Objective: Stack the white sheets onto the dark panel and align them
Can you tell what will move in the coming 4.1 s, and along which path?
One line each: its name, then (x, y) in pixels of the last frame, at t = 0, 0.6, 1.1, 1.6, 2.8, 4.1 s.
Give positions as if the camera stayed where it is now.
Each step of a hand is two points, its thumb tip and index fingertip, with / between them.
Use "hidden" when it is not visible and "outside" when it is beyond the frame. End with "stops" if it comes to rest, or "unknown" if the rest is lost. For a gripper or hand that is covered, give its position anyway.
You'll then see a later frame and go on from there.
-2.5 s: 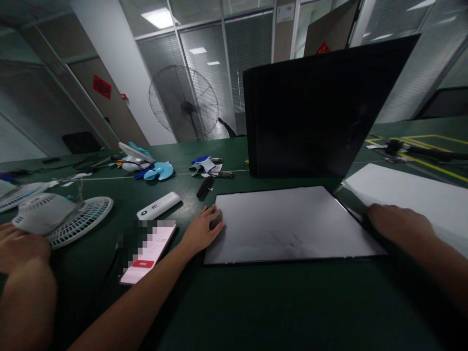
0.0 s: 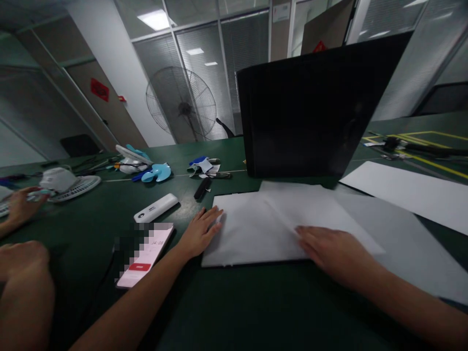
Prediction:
translucent white sheet: (355, 229) (287, 222) (284, 225) (284, 225) hidden hidden
opaque bright white sheet: (409, 192) (409, 192) (409, 192) (393, 213) (286, 222) (275, 219)
left hand: (220, 224)/(222, 212) (219, 221)/(220, 212) (214, 225)/(219, 212) (217, 222)/(219, 212) (218, 222)/(218, 211) (210, 220)/(218, 211)
right hand: (306, 244)/(295, 235) (302, 252)/(289, 226) unknown

